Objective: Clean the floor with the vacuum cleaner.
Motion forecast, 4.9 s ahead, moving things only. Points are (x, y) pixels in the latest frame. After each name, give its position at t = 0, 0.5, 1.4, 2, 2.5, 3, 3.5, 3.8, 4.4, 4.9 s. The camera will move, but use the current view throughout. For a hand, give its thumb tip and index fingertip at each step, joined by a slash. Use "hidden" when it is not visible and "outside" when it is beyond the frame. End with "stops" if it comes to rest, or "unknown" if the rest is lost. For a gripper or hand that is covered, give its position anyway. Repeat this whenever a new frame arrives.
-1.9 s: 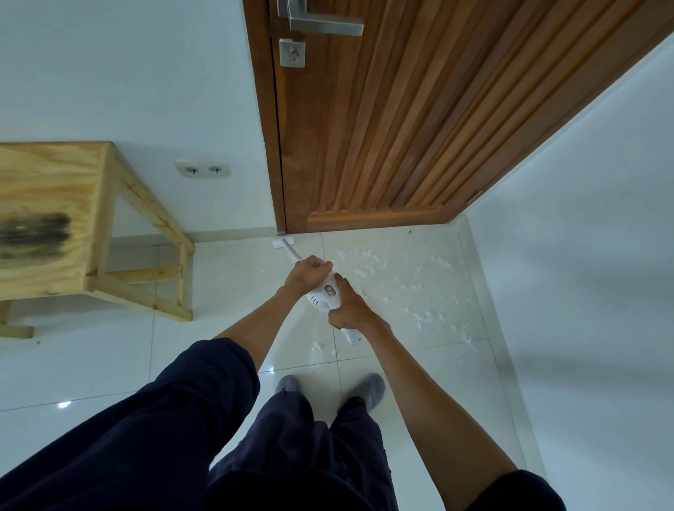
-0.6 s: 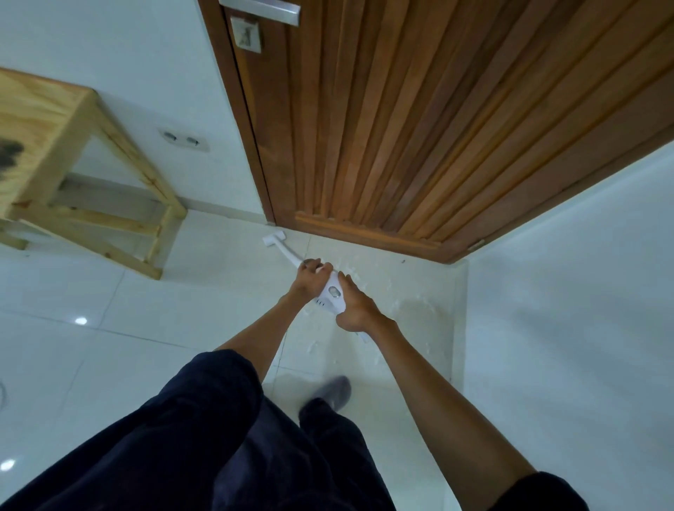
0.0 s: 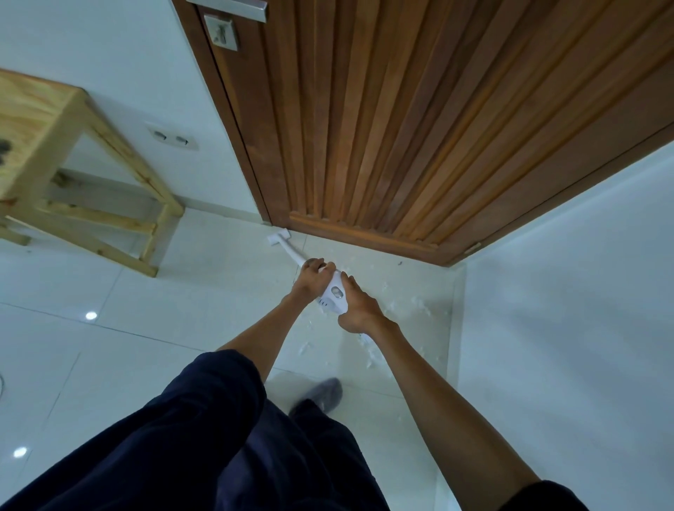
white stick vacuum cleaner: (332, 292) (347, 292) (358, 292) (339, 290) (355, 286) (350, 281) (366, 284) (356, 283) (368, 284) (368, 286)
left hand: (331, 269)/(330, 276) (345, 266)/(340, 271) (357, 267)/(350, 271) (336, 264)/(336, 271) (352, 261)/(347, 267) (347, 256)/(342, 260) (360, 260)/(354, 267) (352, 259)/(344, 264) (360, 260)/(353, 263) (365, 263)/(355, 264)
right hand: (343, 318)/(344, 273) (360, 317)/(359, 275) (366, 317)/(371, 275) (348, 312)/(349, 272) (366, 308)/(367, 268) (362, 303)/(362, 263) (375, 307)/(378, 267) (369, 304)/(368, 266) (382, 306)/(378, 264) (382, 309)/(380, 267)

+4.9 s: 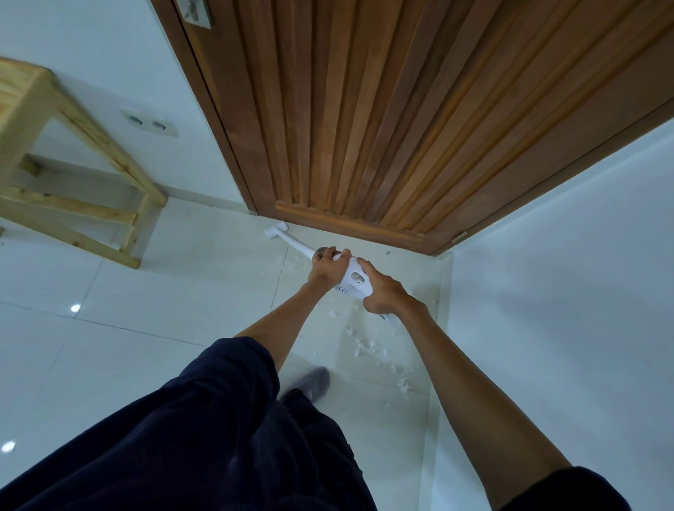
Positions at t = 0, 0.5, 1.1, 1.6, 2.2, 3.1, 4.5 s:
white stick vacuum cleaner: (352, 277) (386, 301) (389, 307) (374, 305) (377, 311) (475, 345) (493, 346)
left hand: (348, 254)/(340, 254) (381, 278)/(373, 279) (389, 280)/(377, 281) (374, 279)/(364, 276) (385, 285)/(369, 279) (476, 320)/(453, 310) (485, 320)/(478, 327)
right hand: (364, 300)/(363, 257) (398, 331)/(401, 285) (403, 340)/(403, 291) (385, 333)/(393, 288) (388, 338)/(398, 294) (498, 380)/(498, 344) (516, 381)/(513, 337)

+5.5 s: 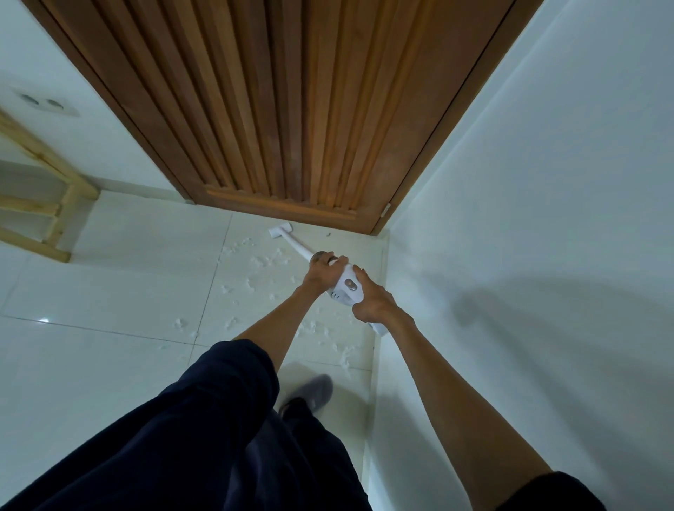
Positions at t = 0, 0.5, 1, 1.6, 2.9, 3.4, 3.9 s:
white stick vacuum cleaner: (344, 283) (339, 280) (369, 296) (384, 307) (403, 315) (420, 317) (427, 315)
left hand: (345, 260)/(335, 259) (338, 257)/(331, 255) (372, 272)/(360, 268) (389, 284)/(377, 292) (415, 290)/(396, 295) (433, 293)/(415, 299) (442, 293)/(432, 292)
right hand: (350, 303)/(357, 266) (345, 301)/(352, 263) (375, 320)/(387, 285) (388, 331)/(401, 296) (411, 343)/(425, 305) (426, 345)/(438, 309) (436, 340)/(449, 306)

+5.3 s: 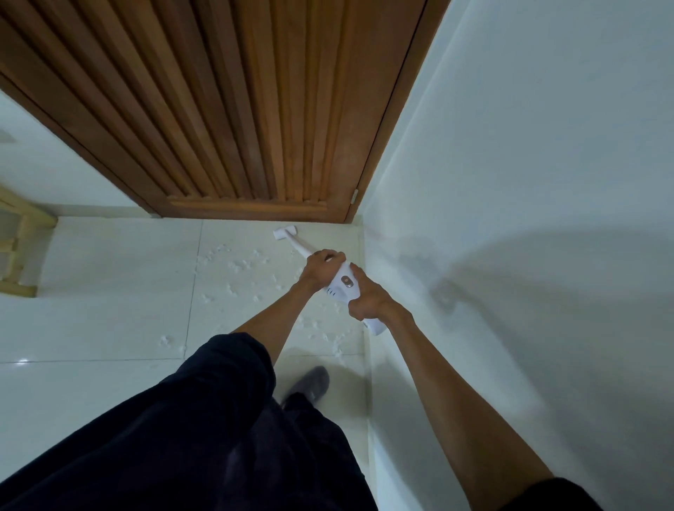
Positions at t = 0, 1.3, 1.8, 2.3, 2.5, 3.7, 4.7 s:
white stick vacuum cleaner: (340, 282) (347, 352) (356, 389) (379, 447) (383, 469) (390, 418) (376, 354)
left hand: (341, 257)/(341, 260) (365, 326)/(359, 319) (375, 363)/(369, 351) (396, 416)/(387, 401) (397, 433)/(389, 422) (403, 385)/(391, 388) (394, 331)/(379, 317)
right hand: (350, 309)/(353, 270) (343, 384)/(370, 344) (352, 434)/(370, 389) (378, 507)/(396, 449) outside/(407, 468) (396, 468)/(418, 416) (377, 394)/(396, 356)

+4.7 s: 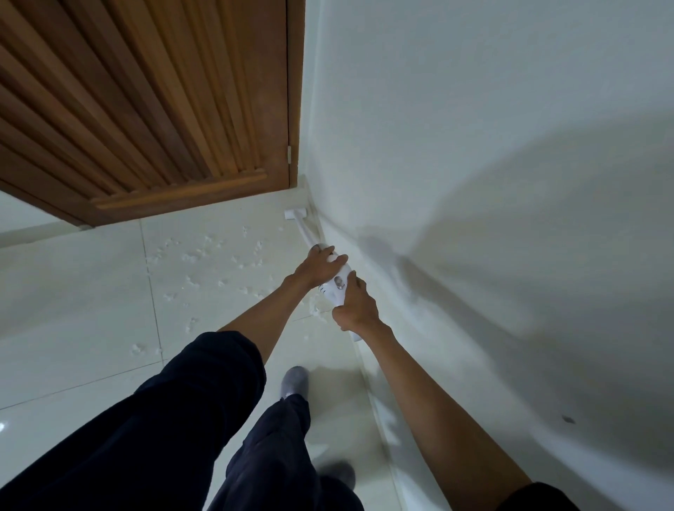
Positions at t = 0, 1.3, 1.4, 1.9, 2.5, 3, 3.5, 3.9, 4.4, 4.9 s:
white stick vacuum cleaner: (334, 282) (388, 416) (390, 425) (394, 441) (377, 377) (359, 326) (342, 302) (348, 334) (386, 431) (413, 479)
left hand: (346, 258)/(332, 252) (396, 388)/(374, 377) (399, 399)/(380, 385) (404, 417)/(384, 394) (384, 350)/(363, 344) (368, 304)/(352, 299) (352, 278)/(339, 275) (358, 310)/(347, 308) (395, 400)/(373, 396) (418, 446)/(389, 430)
right hand: (340, 313)/(351, 277) (394, 433)/(399, 413) (399, 445)/(404, 421) (403, 465)/(413, 434) (387, 394)/(393, 380) (367, 333)/(375, 321) (347, 305)/(353, 302) (346, 347)/(358, 332) (408, 486)/(412, 423) outside/(441, 478)

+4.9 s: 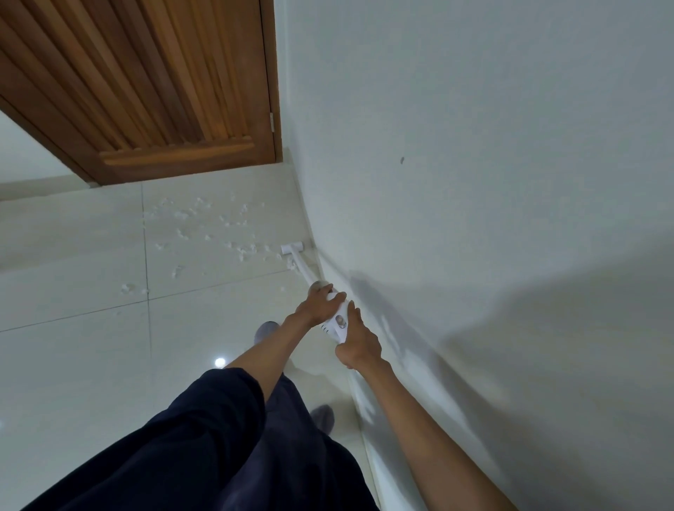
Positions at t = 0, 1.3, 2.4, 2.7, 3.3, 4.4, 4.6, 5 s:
white stick vacuum cleaner: (335, 317) (307, 259) (337, 339) (345, 371) (337, 413) (380, 495) (379, 490) (359, 445)
left hand: (343, 294)/(327, 300) (319, 237)/(314, 241) (349, 313)/(340, 305) (350, 344)/(343, 340) (344, 386)/(343, 385) (389, 456)/(381, 463) (388, 453)/(375, 462) (366, 408)/(350, 412)
right hand: (345, 350)/(353, 303) (310, 276)/(321, 243) (347, 370)/(355, 320) (354, 406)/(363, 353) (344, 458)/(356, 400) outside/(398, 479) outside/(395, 471) (372, 489)/(371, 432)

